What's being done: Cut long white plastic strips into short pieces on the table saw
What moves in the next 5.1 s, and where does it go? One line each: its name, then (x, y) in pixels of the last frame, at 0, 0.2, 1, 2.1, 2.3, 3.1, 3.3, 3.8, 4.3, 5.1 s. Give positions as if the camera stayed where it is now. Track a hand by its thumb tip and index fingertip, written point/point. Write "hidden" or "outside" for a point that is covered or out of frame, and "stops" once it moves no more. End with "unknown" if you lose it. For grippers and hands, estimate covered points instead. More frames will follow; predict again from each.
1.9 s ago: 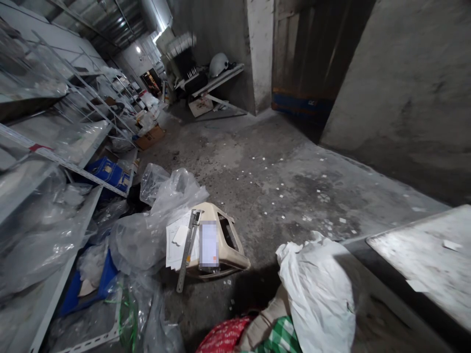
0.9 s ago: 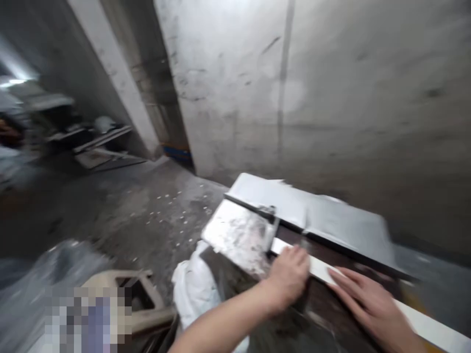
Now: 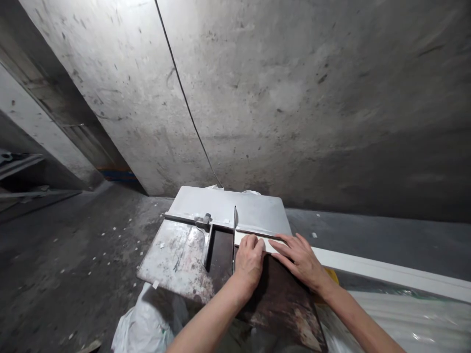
long white plastic strips: (353, 265) (355, 265) (351, 264) (350, 265) (353, 265) (355, 263) (345, 262) (360, 265) (359, 236) (350, 264)
sliding saw table top: (228, 253) (228, 253) (228, 253) (228, 253) (228, 253) (228, 253) (228, 253) (229, 248) (229, 225) (230, 252)
left hand: (264, 250)/(265, 246) (264, 249)/(264, 247) (280, 280)/(257, 244) (266, 305)/(263, 275) (218, 255)/(221, 243) (220, 240)/(222, 227) (237, 258)/(237, 238) (227, 244)/(232, 236) (224, 217)/(226, 214) (226, 307)/(231, 285)
right hand: (276, 253)/(269, 243) (276, 253)/(269, 243) (275, 251)/(268, 241) (254, 246)/(250, 238) (247, 244)/(244, 236) unknown

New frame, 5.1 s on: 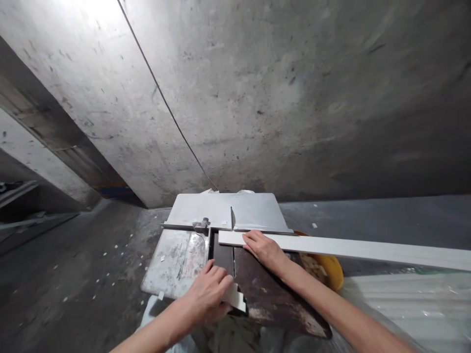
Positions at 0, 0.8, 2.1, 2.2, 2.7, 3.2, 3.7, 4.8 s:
long white plastic strips: (339, 247) (341, 233) (335, 246) (334, 246) (341, 248) (346, 225) (356, 249) (326, 245)
sliding saw table top: (230, 253) (228, 239) (229, 251) (229, 251) (229, 251) (227, 230) (230, 253) (230, 253)
bunch of short white plastic pieces: (233, 297) (232, 278) (227, 305) (201, 278) (172, 263) stops
bunch of short white plastic pieces: hidden hidden hidden hidden hidden hidden (235, 263) (172, 251)
left hand: (230, 308)/(233, 285) (220, 228)/(219, 224) (225, 322)/(222, 268) (205, 291)/(196, 253) (222, 245)/(220, 229) (223, 223)/(222, 218) (226, 270)/(231, 259) (220, 239)/(218, 231)
right hand: (248, 243)/(242, 240) (257, 232)/(252, 227) (231, 243)/(228, 239) (232, 243)/(228, 239) (234, 244)/(230, 238) (252, 225)/(249, 220) (263, 247)/(258, 240) (248, 242)/(243, 236)

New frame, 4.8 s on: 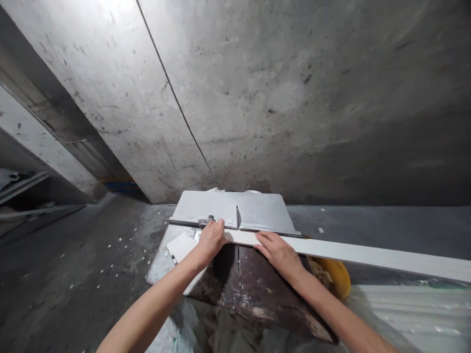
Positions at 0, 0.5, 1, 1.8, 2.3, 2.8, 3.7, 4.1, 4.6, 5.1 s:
long white plastic strips: (339, 251) (354, 240) (351, 259) (345, 254) (356, 236) (358, 260) (352, 254) (345, 230) (387, 262) (341, 253)
sliding saw table top: (234, 252) (234, 240) (234, 253) (234, 253) (234, 235) (235, 254) (235, 254) (233, 229) (234, 252) (234, 252)
bunch of short white plastic pieces: hidden hidden hidden hidden hidden (246, 289) (190, 264) stops
bunch of short white plastic pieces: hidden hidden hidden hidden hidden hidden hidden hidden (236, 262) (201, 273)
left hand: (226, 237)/(224, 230) (227, 229)/(227, 225) (234, 303)/(241, 287) (227, 242)/(225, 231) (228, 225)/(227, 219) (237, 295)/(242, 281) (226, 240)/(224, 229) (227, 222)/(225, 216) (230, 267)/(234, 258) (196, 282)/(201, 269)
right hand: (254, 242)/(249, 236) (262, 233)/(258, 228) (252, 244)/(248, 239) (245, 244)/(241, 237) (258, 228)/(254, 223) (261, 247)/(257, 240) (244, 243)/(239, 236) (255, 225)/(252, 221) (270, 250)/(266, 243) (231, 241)/(229, 236)

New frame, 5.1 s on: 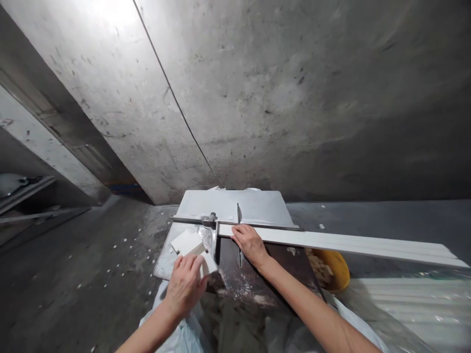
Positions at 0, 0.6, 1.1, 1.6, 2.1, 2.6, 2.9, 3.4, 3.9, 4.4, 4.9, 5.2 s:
long white plastic strips: (335, 242) (336, 242) (326, 227) (366, 252) (311, 241) (315, 240) (312, 240) (304, 227) (330, 242) (294, 239) (291, 239) (286, 224)
sliding saw table top: (235, 245) (235, 245) (235, 230) (235, 245) (235, 245) (235, 245) (235, 245) (234, 232) (235, 243) (235, 244) (235, 244) (233, 230)
bunch of short white plastic pieces: hidden hidden hidden (258, 279) (255, 294) (179, 232) (184, 230) stops
bunch of short white plastic pieces: hidden hidden hidden hidden hidden hidden hidden hidden (241, 230) (285, 301) (281, 274) (281, 274)
left hand: (201, 273)/(205, 261) (229, 235)/(225, 226) (228, 223)/(229, 218) (248, 280)/(248, 266) (249, 302)/(249, 289) (182, 231)/(179, 228) (211, 233)/(210, 220) (227, 225)/(225, 217) (226, 235)/(228, 227) (267, 302)/(262, 282) (227, 235)/(227, 228) (228, 223)/(226, 217)
right hand: (232, 236)/(230, 231) (248, 238)/(244, 230) (257, 226)/(255, 220) (270, 243)/(266, 237) (234, 236)/(232, 231) (235, 236)/(232, 231) (234, 236)/(232, 231) (256, 228)/(253, 222) (263, 238)/(261, 231) (236, 238)/(236, 232) (240, 240)/(237, 235) (262, 226)/(259, 224)

